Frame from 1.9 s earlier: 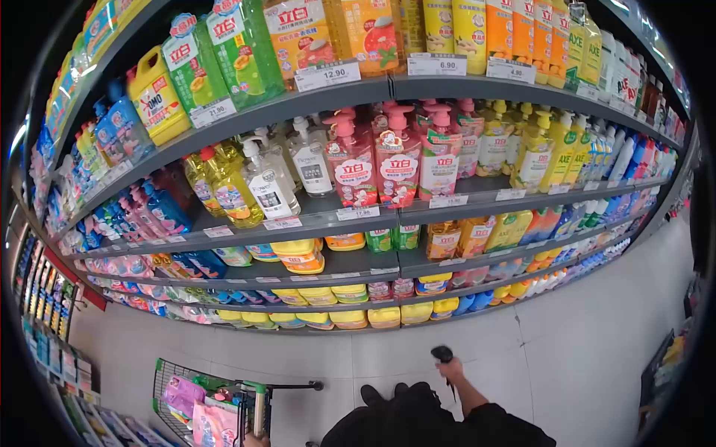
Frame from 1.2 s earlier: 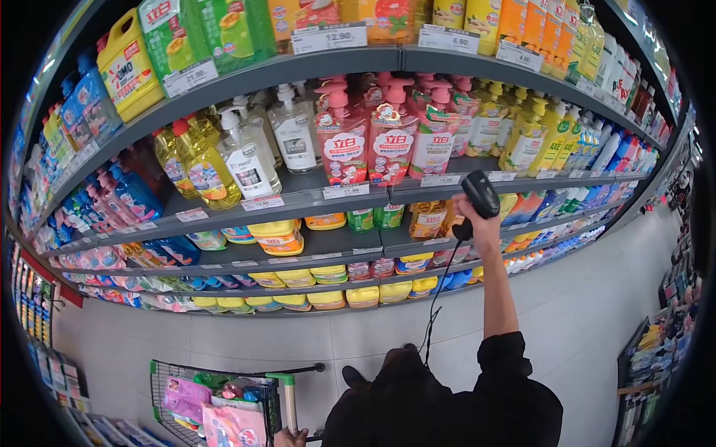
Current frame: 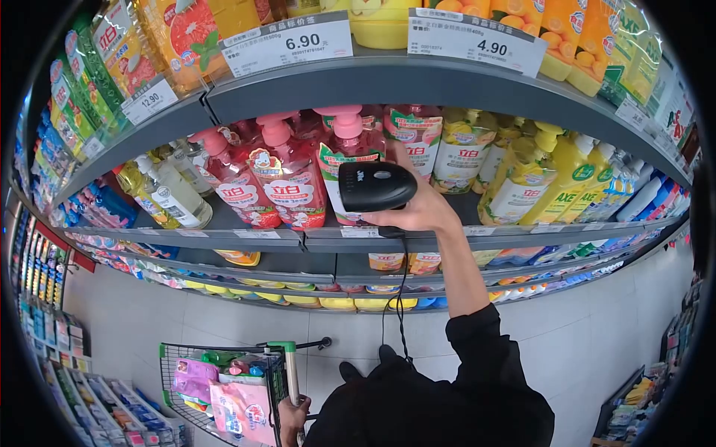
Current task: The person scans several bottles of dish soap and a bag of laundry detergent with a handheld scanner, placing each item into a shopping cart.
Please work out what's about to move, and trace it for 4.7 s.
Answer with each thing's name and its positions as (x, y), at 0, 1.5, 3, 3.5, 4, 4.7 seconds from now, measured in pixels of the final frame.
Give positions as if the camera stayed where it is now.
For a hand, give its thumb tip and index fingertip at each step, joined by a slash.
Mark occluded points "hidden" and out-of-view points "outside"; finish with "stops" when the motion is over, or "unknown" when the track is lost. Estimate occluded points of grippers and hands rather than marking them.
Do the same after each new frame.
black handheld barcode scanner: (378, 189) (381, 301) (344, 360) (322, 380) (322, 397) (323, 399)
pink peach dish soap pump bottle: (349, 168) (339, 315) (304, 365) (293, 389) (271, 399) (250, 403)
left hand: (308, 401)/(307, 402) (288, 372)/(295, 330) (260, 365)/(284, 347) (252, 374)/(291, 361) (248, 381)/(269, 377) (228, 396)/(240, 381)
right hand: (366, 221)/(361, 179) (380, 343)/(348, 330) (332, 393)/(331, 369) (318, 409)/(322, 397) (329, 419)/(329, 413) (330, 419)/(328, 412)

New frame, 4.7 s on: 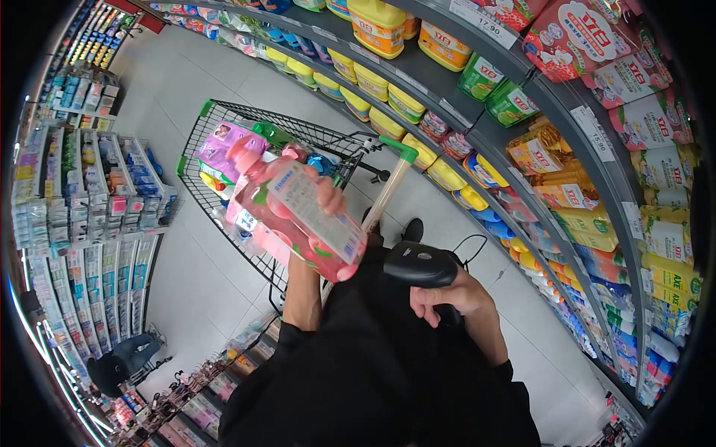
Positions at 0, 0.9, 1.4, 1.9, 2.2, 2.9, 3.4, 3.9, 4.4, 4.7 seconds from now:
black handheld barcode scanner: (421, 266) (430, 236) (449, 245) (463, 249) (463, 242) (469, 279) (467, 277) (469, 277) hidden hidden
wire shopping cart with green trim: (263, 190) (263, 190) (263, 190) (263, 190) (263, 190) (274, 183) (291, 191) (290, 202) (281, 221) (281, 238)
pink peach dish soap pump bottle: (304, 215) (292, 185) (315, 154) (318, 151) (315, 151) (310, 158) stops
left hand: (281, 193)/(313, 178) (257, 184)/(271, 174) (308, 139)/(287, 157) (311, 136)/(292, 152) (316, 141)/(305, 148) (361, 177)/(350, 162) (365, 176)/(358, 165) (365, 175)/(360, 167) (360, 184)/(355, 180) (360, 211)/(358, 202)
right hand: (418, 300)/(410, 285) (422, 247)/(421, 247) (439, 252)/(437, 258) (454, 252)/(453, 256) (449, 248)/(448, 253) (460, 282)/(468, 287) (459, 284)/(463, 286) (460, 280)/(463, 283) (445, 321)/(447, 323) (449, 354)/(448, 355)

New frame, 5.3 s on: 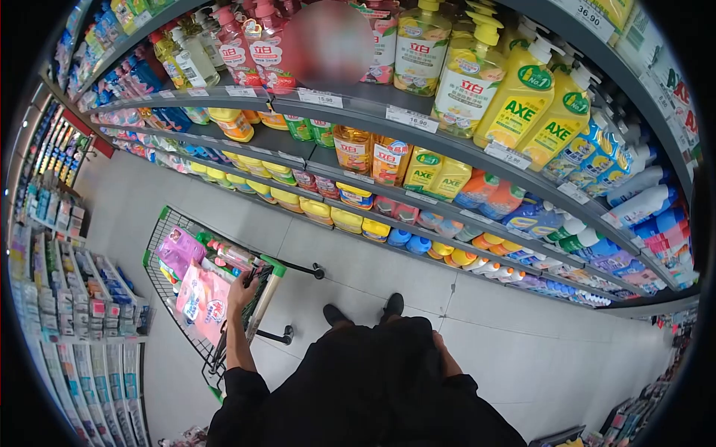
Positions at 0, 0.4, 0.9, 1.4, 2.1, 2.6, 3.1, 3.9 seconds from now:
black handheld barcode scanner: hidden (444, 316) (441, 319) (443, 321) (447, 323) (394, 269) (423, 254) (366, 266)
orange dish soap pump bottle: (354, 149) (354, 149) (356, 154) (354, 156) (312, 184) (328, 236) (337, 265) (287, 275)
left hand: (257, 279)/(252, 272) (285, 259)/(270, 253) (362, 135)/(344, 119) (359, 122)/(352, 117) (264, 179)/(272, 165) (280, 216)/(289, 209) (290, 264)/(291, 257) (300, 324)/(254, 264)
right hand: (425, 332)/(425, 334) (435, 329)/(443, 329) (432, 321)/(435, 325) (431, 331)/(432, 337) (440, 325)/(440, 331) (394, 288)/(397, 278) (407, 269)/(404, 243) (356, 289)/(348, 265)

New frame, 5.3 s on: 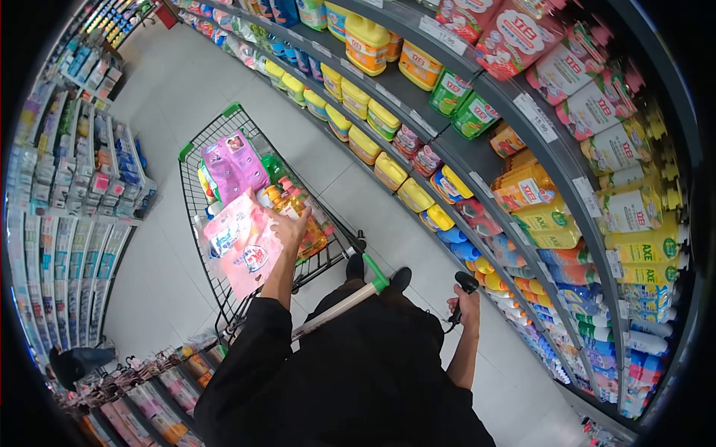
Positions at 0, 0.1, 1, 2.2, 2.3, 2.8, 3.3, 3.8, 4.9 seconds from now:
black handheld barcode scanner: (465, 284) (463, 289) (450, 302) (441, 310) (441, 309) (440, 314) (438, 319) (457, 315) (477, 316)
wire shopping cart with green trim: (260, 212) (260, 212) (270, 222) stops
yellow dish soap pump bottle with white label: (635, 207) (635, 207) (635, 207) (635, 207) (635, 207) (635, 207) (635, 207) (635, 207) (642, 220)
left hand: (308, 211)/(265, 209) (307, 212)/(264, 210) (387, 235)/(378, 228) (383, 222)/(377, 218) (382, 221)/(376, 217) (385, 223)/(378, 219) (435, 265)/(443, 238) (639, 229)/(648, 184) (645, 200)/(646, 174)
right hand: (456, 285)/(456, 290) (455, 291)/(455, 296) (445, 313)/(452, 310) (441, 317)/(439, 318) (440, 317)/(439, 318) (438, 319)/(437, 321) (434, 319)/(432, 327) (450, 317)/(449, 321) (471, 320)/(470, 322)

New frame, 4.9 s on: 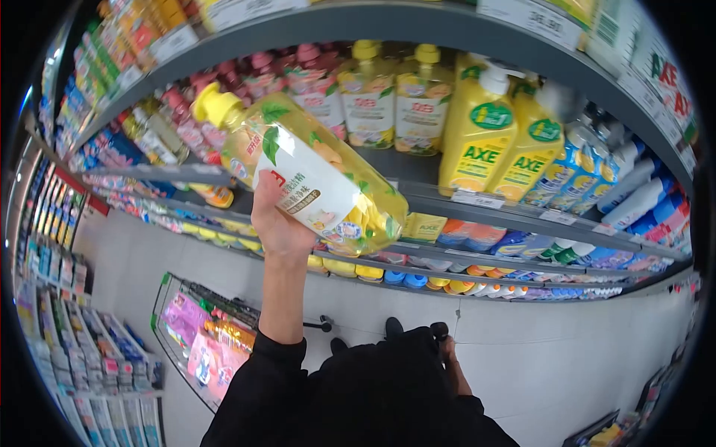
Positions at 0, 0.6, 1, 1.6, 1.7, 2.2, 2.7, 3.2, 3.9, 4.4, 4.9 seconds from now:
black handheld barcode scanner: (440, 331) (351, 304) (310, 343) (361, 321) (366, 323) (351, 331) (348, 326) (379, 322) (426, 340) (425, 344) (425, 359)
yellow dish soap pump bottle with white label: (313, 179) (260, 299) (233, 315) (196, 336) (200, 346) (225, 360) (220, 359) stops
left hand: (257, 180)/(283, 140) (236, 273)/(261, 249) (209, 292)/(232, 269) (176, 323)/(184, 321) (181, 333)/(188, 332) (209, 349)/(217, 348) (205, 340)/(204, 347) (154, 307)/(217, 315) (182, 302)/(302, 346) (160, 303)/(264, 345) (290, 331)/(287, 321)
right hand: (434, 338)/(437, 340) (338, 327)/(333, 313) (316, 368)/(317, 370) (352, 333)/(357, 333) (359, 337)/(367, 336) (346, 347)/(357, 342) (344, 340)/(354, 331) (372, 338)/(383, 332) (416, 349)/(426, 351) (408, 361)/(418, 365) (409, 362)/(417, 370)

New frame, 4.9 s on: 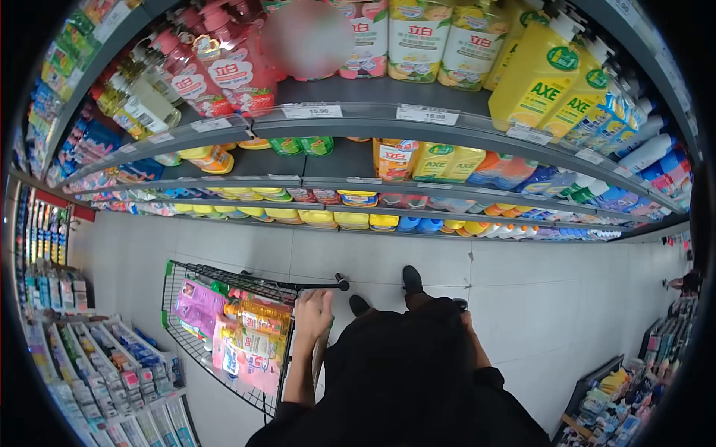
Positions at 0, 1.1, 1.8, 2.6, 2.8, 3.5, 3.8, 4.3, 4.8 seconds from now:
black handheld barcode scanner: (460, 304) (440, 318) (457, 307) (489, 291) (484, 284) (477, 292) (479, 285) (484, 273) (489, 258)
orange dish soap pump bottle: (395, 158) (395, 158) (395, 158) (393, 158) (390, 159) (388, 156) (381, 158) (349, 170) (348, 210)
left hand: (333, 297)/(327, 287) (329, 286)/(325, 286) (388, 205)/(359, 171) (421, 149)/(390, 131) (418, 149)/(388, 138) (418, 147)/(373, 135) (409, 152)/(363, 140) (348, 175)/(324, 171) (311, 210)/(323, 181)
right hand: (445, 309)/(452, 316) (431, 323)/(441, 328) (451, 312)/(455, 317) (482, 300)/(486, 305) (478, 292)/(482, 296) (469, 299)/(470, 302) (467, 296)/(462, 301) (468, 301)/(467, 306) (482, 270)/(487, 275)

